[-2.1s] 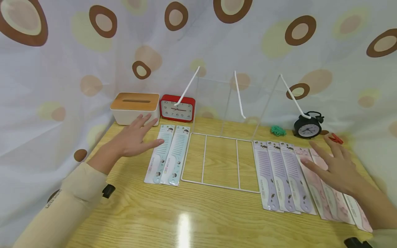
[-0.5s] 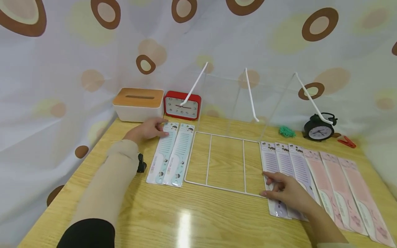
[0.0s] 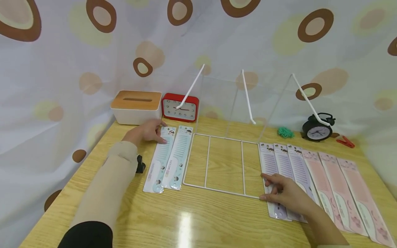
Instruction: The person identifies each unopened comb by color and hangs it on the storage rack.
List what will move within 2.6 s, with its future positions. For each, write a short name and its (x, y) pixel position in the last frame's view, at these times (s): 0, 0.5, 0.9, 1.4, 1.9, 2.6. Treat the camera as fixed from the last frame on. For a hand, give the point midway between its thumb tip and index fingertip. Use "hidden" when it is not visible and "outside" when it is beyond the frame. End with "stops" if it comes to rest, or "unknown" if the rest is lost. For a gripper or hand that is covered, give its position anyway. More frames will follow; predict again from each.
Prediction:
light blue packaged comb: (159, 159) (151, 175) (168, 154) (178, 149) (194, 129) (203, 108)
left hand: (173, 133) (166, 133) (171, 124) (181, 111) (191, 100) (200, 84)

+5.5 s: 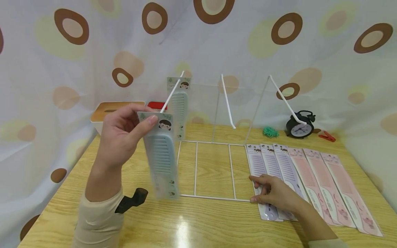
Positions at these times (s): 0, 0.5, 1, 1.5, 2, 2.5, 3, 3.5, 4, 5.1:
light blue packaged comb: (162, 156) (162, 150) (175, 126) (178, 127) (172, 123) stops
purple packaged comb: (258, 173) (258, 173) (258, 173) (258, 173) (258, 173) (262, 181) (263, 180) (261, 184) (237, 170) (214, 127)
left hand: (163, 119) (165, 112) (170, 111) (170, 116) (177, 170) (182, 181) stops
right hand: (252, 184) (252, 184) (252, 184) (252, 184) (257, 155) (255, 154) (257, 142) (261, 134) (256, 138) (234, 96)

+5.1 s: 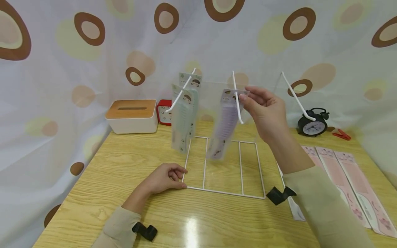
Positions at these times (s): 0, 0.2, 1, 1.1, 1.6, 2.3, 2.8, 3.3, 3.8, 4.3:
purple packaged comb: (225, 124) (223, 112) (226, 108) stops
purple packaged comb: (295, 205) (295, 205) (295, 205) (295, 205) (295, 205) (289, 180) (283, 173) (270, 166) (245, 166) (232, 157)
right hand: (245, 93) (244, 87) (257, 111) (262, 119) (274, 139) (276, 143) (284, 128) (290, 130) (252, 126) (245, 118)

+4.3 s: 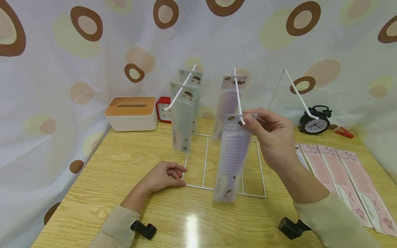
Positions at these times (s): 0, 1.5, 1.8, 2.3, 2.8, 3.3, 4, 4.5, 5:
purple packaged comb: (233, 157) (228, 118) stops
purple packaged comb: (301, 159) (301, 159) (301, 159) (301, 159) (304, 182) (297, 181) (262, 166) (235, 164) (229, 149)
right hand: (247, 117) (264, 116) (277, 126) (288, 140) (290, 142) (300, 133) (277, 143) (246, 122) (245, 115)

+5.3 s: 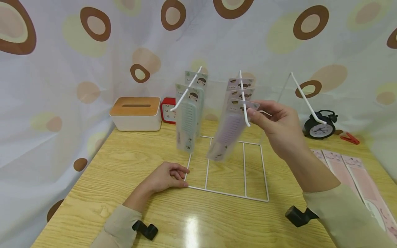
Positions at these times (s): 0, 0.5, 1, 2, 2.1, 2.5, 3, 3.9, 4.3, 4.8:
pink packaged comb: (319, 157) (319, 157) (319, 157) (328, 188) (328, 187) (324, 190) (322, 191) (308, 162) (301, 151) (281, 132)
right hand: (250, 110) (259, 121) (282, 141) (309, 150) (309, 151) (303, 152) (312, 141) (336, 121) (333, 117) (312, 106)

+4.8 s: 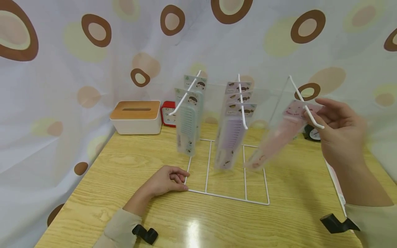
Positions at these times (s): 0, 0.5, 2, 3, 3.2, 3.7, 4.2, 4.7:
pink packaged comb: (280, 135) (277, 120) (279, 117) stops
pink packaged comb: (336, 182) (336, 182) (349, 192) (335, 199) (329, 197) (325, 179) (302, 160) (292, 149)
right hand: (310, 108) (299, 101) (327, 156) (325, 156) (331, 153) (343, 141) (332, 128) (325, 120)

